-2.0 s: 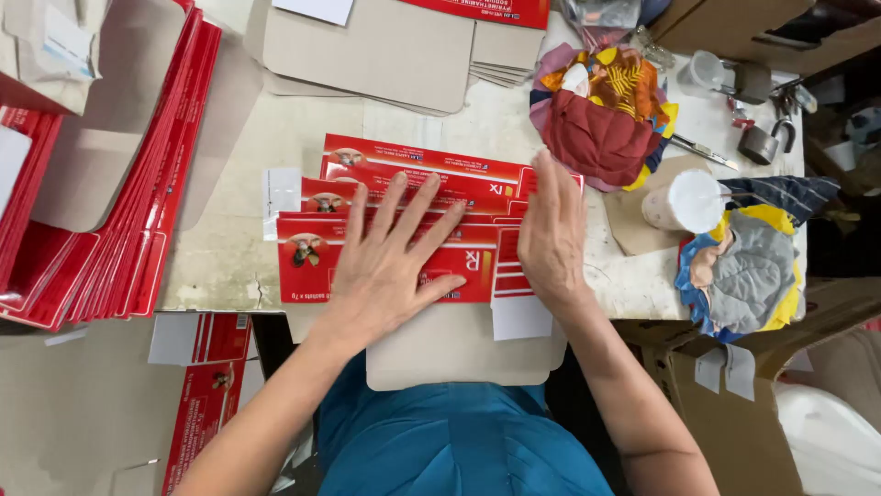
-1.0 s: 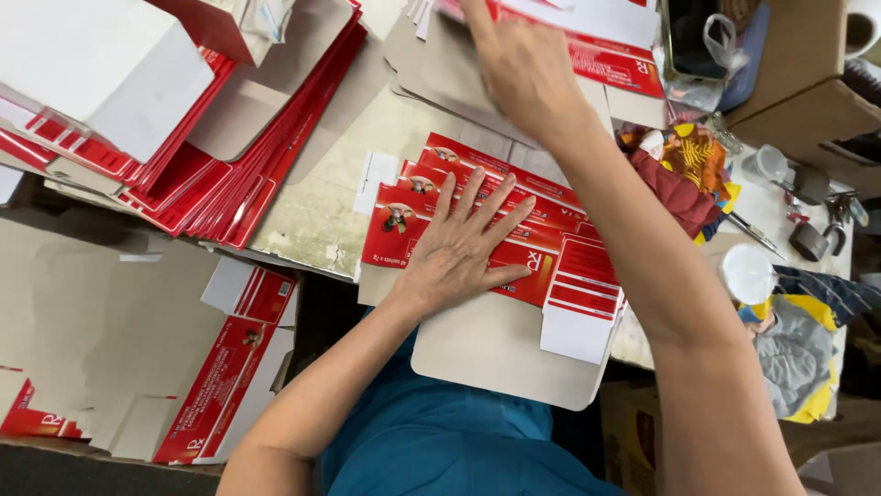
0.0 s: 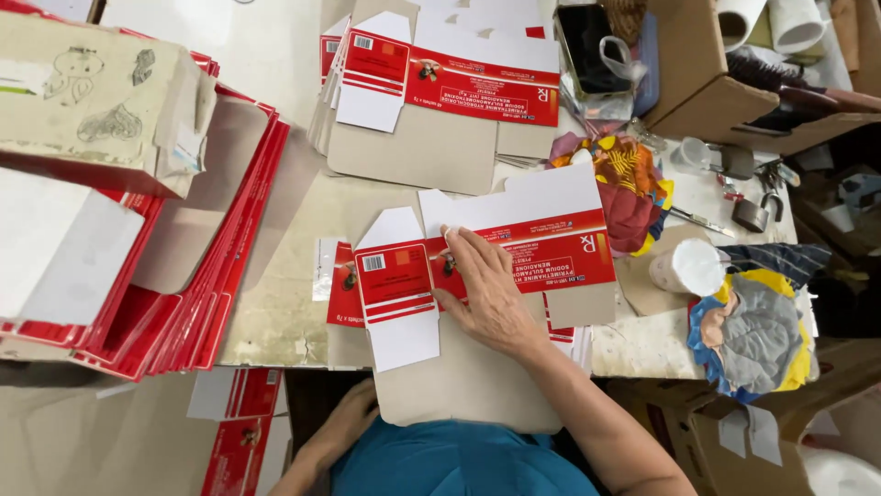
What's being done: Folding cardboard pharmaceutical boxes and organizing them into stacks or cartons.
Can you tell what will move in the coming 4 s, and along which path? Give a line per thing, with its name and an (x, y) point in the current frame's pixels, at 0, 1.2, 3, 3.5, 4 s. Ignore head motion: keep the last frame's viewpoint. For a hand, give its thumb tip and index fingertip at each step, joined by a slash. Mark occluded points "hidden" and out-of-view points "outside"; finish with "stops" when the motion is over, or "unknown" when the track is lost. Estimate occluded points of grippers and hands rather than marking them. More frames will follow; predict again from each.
left hand: (388, 410)/(394, 389) (395, 379)/(409, 368) unknown
right hand: (437, 295)/(454, 231) (434, 283)/(448, 218) (429, 280)/(445, 215) (426, 285)/(453, 214) (421, 294)/(457, 222)

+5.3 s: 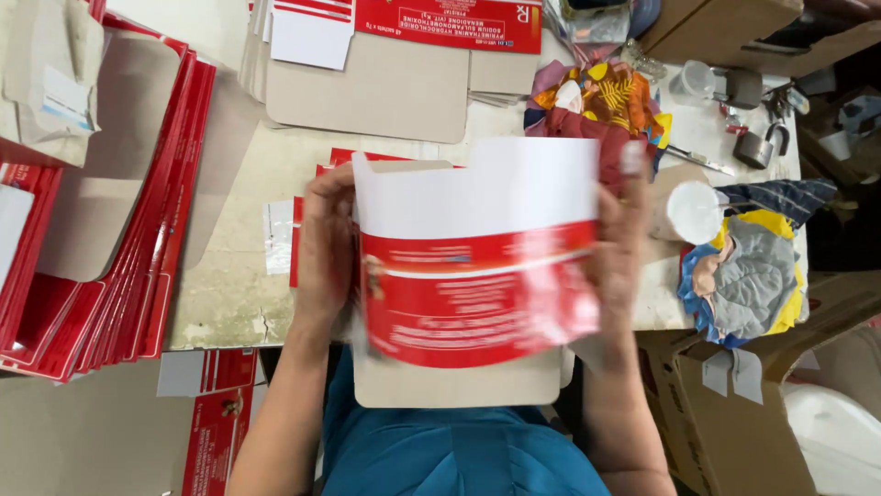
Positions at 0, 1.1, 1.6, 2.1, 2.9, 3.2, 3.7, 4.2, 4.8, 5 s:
red and white cardboard box: (475, 276) (465, 267) (469, 266) (466, 268) (450, 257) (459, 262) (447, 248) (483, 299) (490, 325) (500, 323)
left hand: (317, 210)/(358, 175) (375, 254)/(341, 192) (421, 277)/(340, 199) (420, 283)/(354, 207) (418, 266)/(352, 236) (421, 268)/(352, 243) (427, 257)/(384, 212) (468, 209)/(480, 152) (503, 354)/(474, 340) (519, 364)/(494, 364)
right hand: (595, 244)/(636, 156) (517, 243)/(614, 169) (713, 242)/(699, 208) (616, 222)/(590, 192) (684, 197)/(685, 155) (387, 209)/(333, 186) (513, 215)/(588, 157) (606, 261)/(690, 218) (548, 328)/(560, 203) (497, 264)/(470, 159)

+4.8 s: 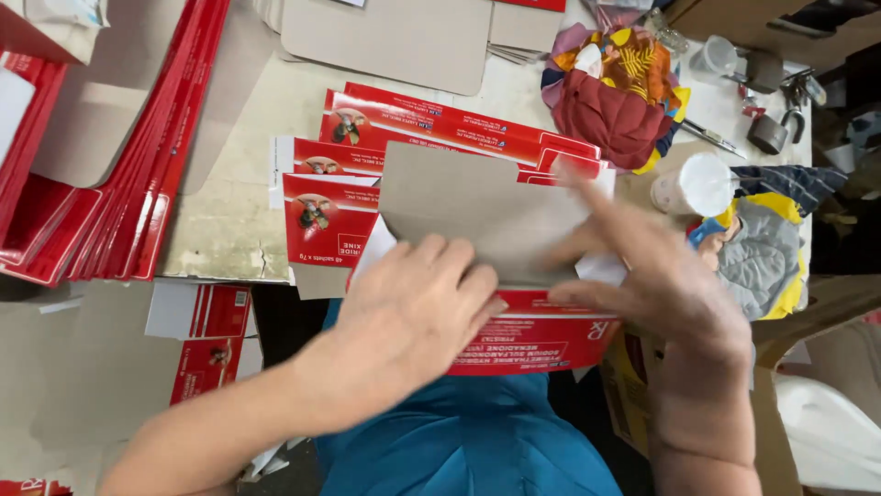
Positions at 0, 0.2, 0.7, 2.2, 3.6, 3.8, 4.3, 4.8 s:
stack of folded red boxes: (361, 179) (361, 179) (361, 179) (473, 154) (422, 147) (418, 124) (456, 128) (437, 246)
left hand: (501, 310)/(472, 294) (516, 324)/(490, 322) (455, 258)/(441, 249) (429, 245)/(367, 139) (284, 256)/(207, 76) (317, 203)/(167, 15) (354, 225)/(204, 35) (335, 252)/(307, 180)
right hand: (547, 294)/(572, 160) (501, 227)/(485, 101) (589, 208)/(572, 102) (508, 224)/outside (562, 216)/outside (564, 209)/outside (581, 186)/outside (552, 270)/(578, 128)

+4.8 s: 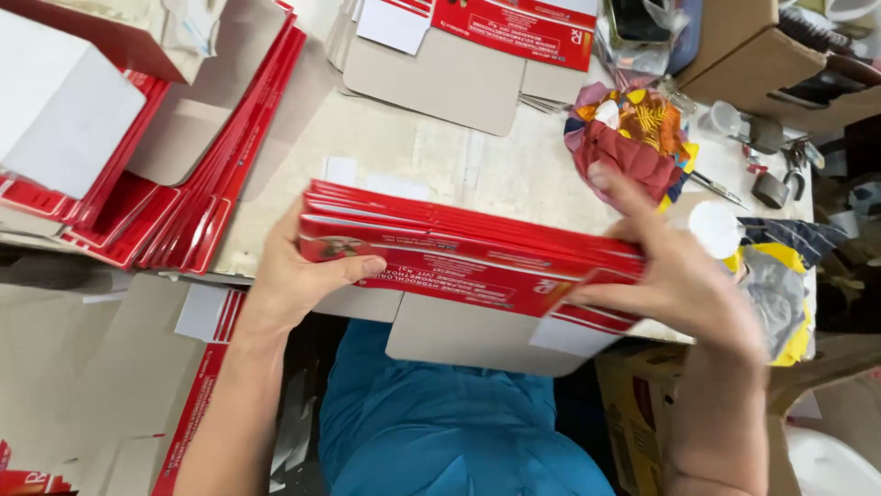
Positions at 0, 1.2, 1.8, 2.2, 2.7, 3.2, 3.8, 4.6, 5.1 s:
stack of folded red boxes: (468, 269) (474, 338) (467, 330) (488, 307) (462, 231) (470, 250) (477, 249) (352, 215) (538, 168)
red and white cardboard box: (461, 41) (461, 41) (461, 41) (461, 41) (461, 41) (461, 41) (507, 168) (540, 258) (545, 263)
maroon and orange cloth pad: (628, 141) (410, 245) (534, 233) (596, 136) stops
left hand: (376, 267)/(357, 199) (385, 340)/(342, 231) (388, 354)/(343, 227) (386, 298)/(375, 250) (408, 190)/(377, 112) (484, 233)/(458, 172) (480, 240)/(454, 179) (415, 227)/(401, 182) (409, 200)/(427, 163)
right hand: (576, 300)/(606, 170) (431, 324)/(383, 283) (565, 232)/(555, 185) (648, 264)/(678, 137) (514, 185)/(527, 126) (442, 99)/(455, 9) unknown

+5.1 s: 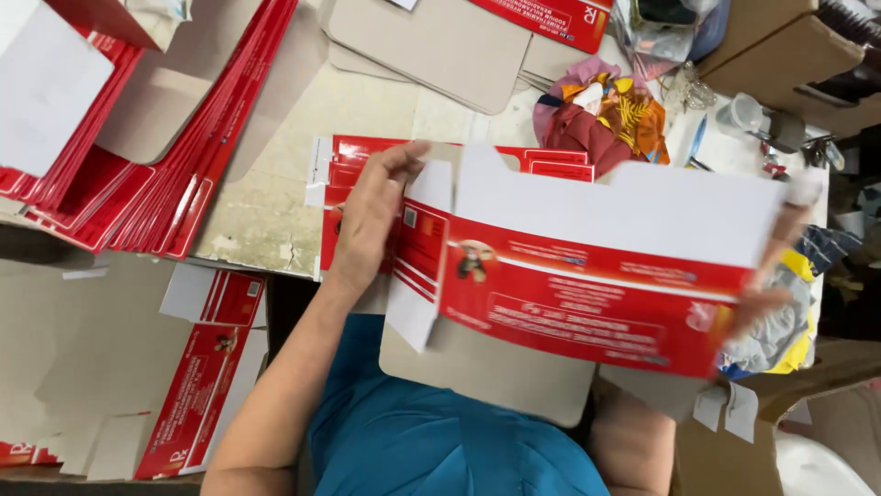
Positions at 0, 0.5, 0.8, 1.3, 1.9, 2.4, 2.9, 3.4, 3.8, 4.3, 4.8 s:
red and white cardboard box: (557, 282) (462, 249) (464, 247) (477, 263) (480, 262) (488, 257) (486, 239) (502, 257) (488, 273) (522, 295) (464, 282)
left hand: (405, 192)/(425, 151) (359, 197)/(363, 156) (386, 213)/(361, 140) (431, 265)/(376, 188) (436, 262)/(380, 189) (440, 260)/(380, 199) (437, 249)/(375, 209) (454, 227)/(492, 151) (508, 257)/(496, 233) (533, 301)/(522, 298) (433, 243)/(425, 237)
right hand: (788, 294)/(793, 195) (537, 242)/(637, 181) (529, 241)/(614, 175) (663, 227)/(684, 190) (671, 221)/(673, 202) (661, 219)/(647, 205) (422, 197)/(372, 156) (587, 248)/(686, 200) (549, 300)/(593, 185) (523, 231)/(486, 137) (589, 214)/(627, 160)

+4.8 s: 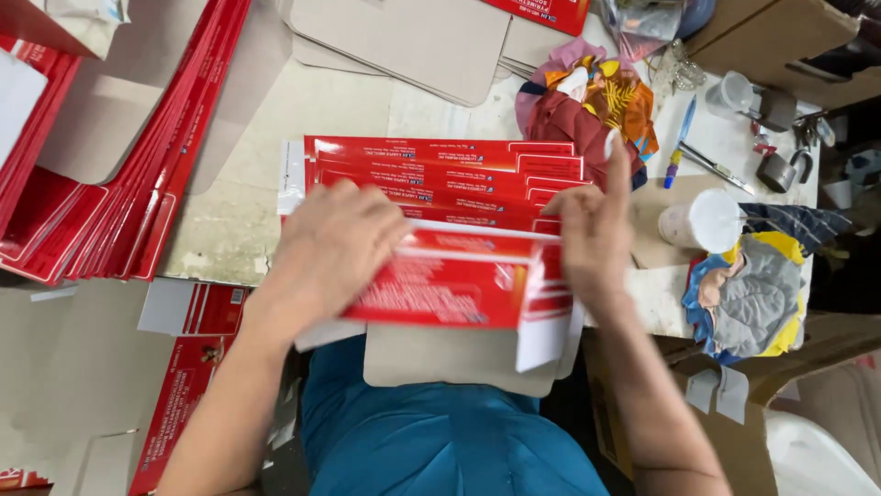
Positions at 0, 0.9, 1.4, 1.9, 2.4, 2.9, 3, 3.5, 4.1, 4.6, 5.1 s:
stack of folded red boxes: (440, 179) (398, 170) (559, 256) (492, 140) stops
red and white cardboard box: (447, 282) (430, 270) hidden hidden hidden hidden hidden hidden hidden hidden hidden
red and white cardboard box: (427, 28) outside (394, 203) (553, 211) (541, 260) (440, 257) (441, 254) (475, 255) (472, 253) (483, 257) (473, 255)
left hand: (411, 246)/(402, 240) (469, 249)/(445, 166) (382, 230)/(417, 212) (393, 236)/(386, 193) (357, 213)/(373, 148) (359, 215)/(311, 152) (357, 203)/(283, 130) (379, 215)/(361, 144) (433, 266)/(373, 185) stops
right hand: (572, 207)/(609, 150) outside (369, 289)/(306, 224) (723, 185)/(843, 93) (635, 241)/(697, 158) (524, 239)/(618, 185) (528, 239)/(621, 187) (534, 234)/(624, 192) (666, 207)/(680, 175) (739, 237)/(749, 207) (671, 224)/(646, 208)

